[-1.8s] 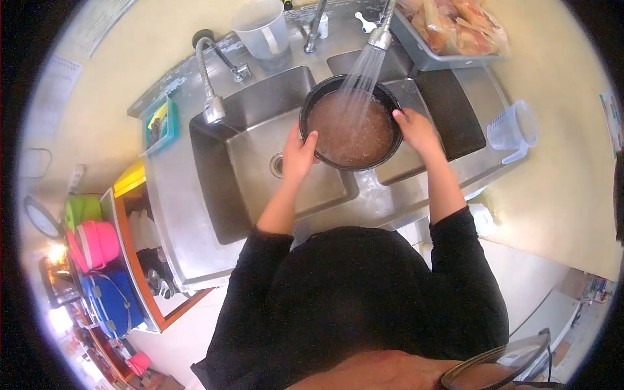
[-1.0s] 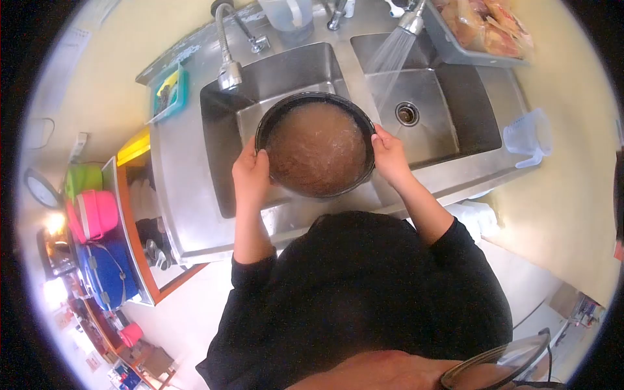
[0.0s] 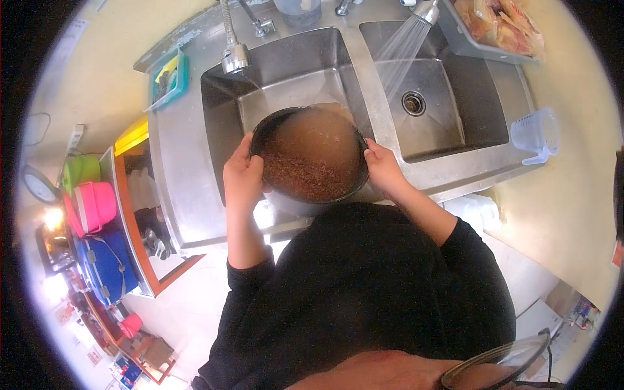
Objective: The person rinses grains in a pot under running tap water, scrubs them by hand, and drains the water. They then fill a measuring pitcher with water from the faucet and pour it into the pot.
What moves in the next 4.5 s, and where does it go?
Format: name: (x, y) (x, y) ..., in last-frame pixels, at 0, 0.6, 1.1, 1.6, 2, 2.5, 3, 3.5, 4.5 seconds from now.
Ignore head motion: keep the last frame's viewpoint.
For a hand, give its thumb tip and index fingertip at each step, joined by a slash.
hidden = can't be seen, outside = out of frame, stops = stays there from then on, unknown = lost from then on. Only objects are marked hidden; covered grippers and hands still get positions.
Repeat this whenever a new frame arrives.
black pot of grains: (309, 158) (310, 159) (313, 160) (313, 159) (315, 159) (330, 138) (383, 96) stops
left hand: (255, 159)/(255, 136) (255, 150)/(258, 131) (261, 148)/(262, 127) (261, 144)/(262, 126) (264, 143)/(264, 124) (277, 132)/(279, 110) (330, 108)/(333, 97) (234, 56)/(237, 44) (255, 21)/(264, 11)
right hand: (366, 150)/(365, 140) (365, 153)/(364, 142) (366, 157)/(363, 144) (366, 158)/(362, 146) (365, 157)/(362, 146) (381, 141)/(381, 124) (431, 107)/(436, 89) (432, 102)/(437, 85) (431, 99)/(435, 81)

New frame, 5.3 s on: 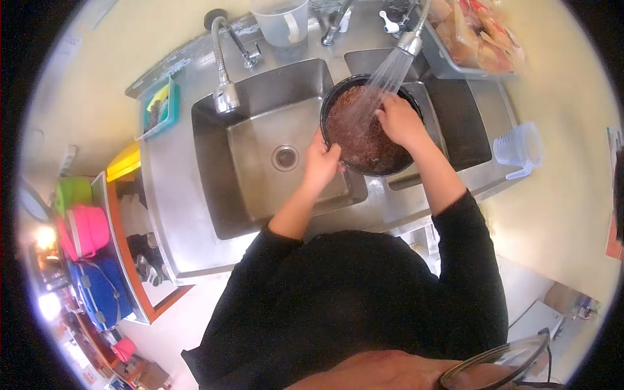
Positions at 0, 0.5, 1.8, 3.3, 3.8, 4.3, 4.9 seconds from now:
black pot of grains: (369, 126) (372, 132) (372, 131) (374, 128) (363, 145) (315, 210) (285, 247)
translucent blue measuring pitcher: (518, 147) (518, 147) (518, 147) (519, 145) (441, 133) (364, 104) (365, 92)
left hand: (338, 144)/(331, 124) (335, 146)/(330, 128) (338, 147)/(332, 128) (347, 158)/(354, 153) (338, 178)/(342, 168) (301, 259)/(297, 239) (287, 292)/(287, 277)
right hand: (381, 109)/(381, 99) (363, 142)/(364, 142) (385, 83)/(385, 68) (519, 161)/(519, 167) (478, 138)/(473, 146) (408, 117)/(403, 125) (404, 120)/(401, 124)

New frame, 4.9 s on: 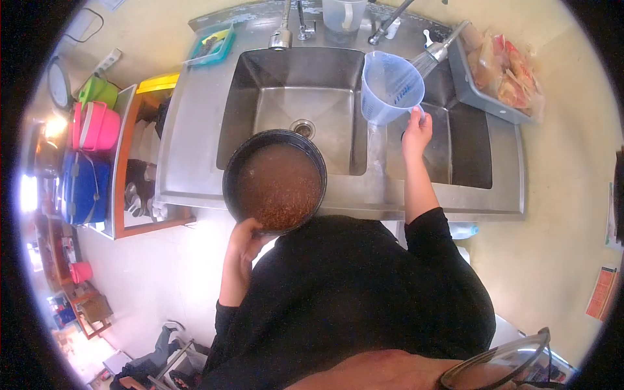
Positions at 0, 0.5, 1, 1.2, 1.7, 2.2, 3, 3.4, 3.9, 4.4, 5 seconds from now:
black pot of grains: (275, 181) (275, 180) (266, 184) (266, 187) (265, 188) (267, 189) (268, 185) (267, 176) (263, 169) (261, 165) (260, 163)
left hand: (259, 225)/(264, 215) (256, 219)/(263, 215) (246, 221)/(245, 206) (246, 223)/(242, 206) (246, 223)/(235, 203) (247, 225)/(240, 205) (241, 215)/(235, 198) (224, 192)/(224, 179) (213, 170)/(218, 164) (211, 158)/(216, 156) (211, 151)/(216, 153)
right hand: (416, 109)/(413, 113) (395, 120)/(407, 113) (273, 161)/(274, 150) (249, 175)/(254, 168) (277, 218)/(277, 218) (271, 193)/(266, 189) (308, 149)/(309, 142) (318, 153)/(316, 143) (316, 156)/(313, 146) (314, 156)/(310, 147) (314, 160)/(308, 152)

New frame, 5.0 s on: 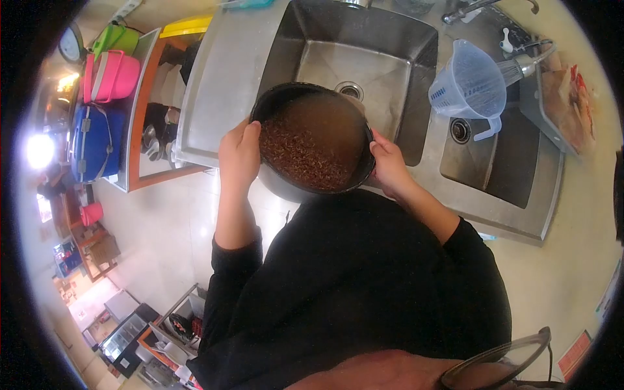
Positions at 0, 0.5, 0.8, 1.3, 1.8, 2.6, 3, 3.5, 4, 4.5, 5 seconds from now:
black pot of grains: (312, 141) (314, 141) (317, 139) (317, 137) (318, 133) (320, 131) (321, 129) (324, 129) (326, 128) (321, 130) (276, 138)
left hand: (253, 124)/(258, 124) (257, 114)/(259, 122) (261, 110)/(262, 118) (264, 104)/(266, 113) (268, 96)/(269, 104) (277, 88)/(276, 94) (280, 85)/(279, 92) (285, 82)/(282, 91) (287, 81)/(284, 88) (282, 108)/(279, 105) (234, 165)/(235, 147)
right hand: (372, 145)/(365, 133) (373, 145)/(366, 132) (372, 145)/(366, 133) (372, 144)/(368, 133) (375, 143)/(370, 132) (375, 144)/(370, 134) (377, 145)/(370, 133) (375, 146)/(370, 135) (378, 146)/(373, 135) (371, 143)/(368, 128) (341, 130)/(336, 107)

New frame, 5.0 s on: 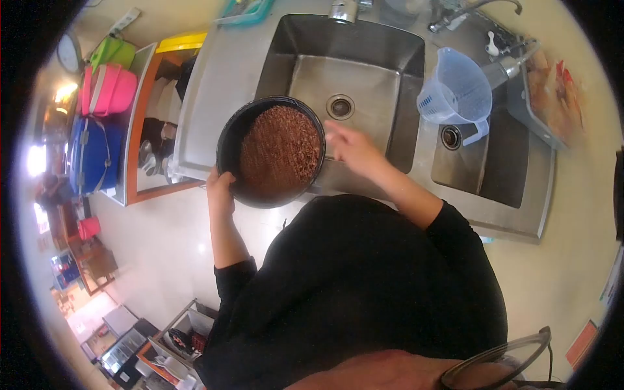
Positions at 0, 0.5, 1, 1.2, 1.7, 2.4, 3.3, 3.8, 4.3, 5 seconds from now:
black pot of grains: (271, 152) (214, 139) (203, 130) stops
translucent blue measuring pitcher: (455, 89) (455, 89) (465, 94) (475, 94) (470, 83) (467, 79) (466, 81) (465, 81) (465, 85) (462, 87)
left hand: (231, 178)/(231, 161) (192, 173)/(186, 162) (187, 166)/(182, 159) (189, 167)/(183, 162) (186, 165)/(180, 158) (189, 167)/(184, 163) stops
right hand: (332, 141)/(328, 120) (446, 111)/(458, 99) (489, 111)/(481, 124) (498, 109)/(489, 121) (485, 103)/(477, 115) (482, 96)/(477, 112) (483, 101)/(483, 111) (489, 105)/(478, 114) (496, 108)/(485, 115) (493, 106)/(483, 116)

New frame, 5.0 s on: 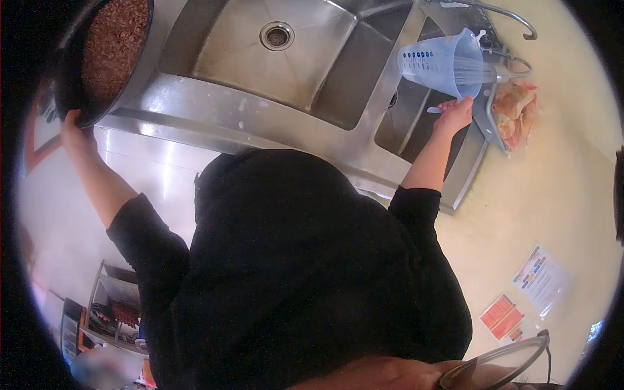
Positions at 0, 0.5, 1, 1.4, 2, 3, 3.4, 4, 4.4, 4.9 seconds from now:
left hand: (76, 110)/(75, 105) (76, 110)/(76, 104) (74, 111)/(76, 106) (76, 111)/(76, 107) (75, 110)/(74, 106) (288, 177)/(311, 167) (254, 164)/(263, 160) (58, 112)/(53, 119) (70, 107)/(66, 111) (70, 108)/(66, 108)

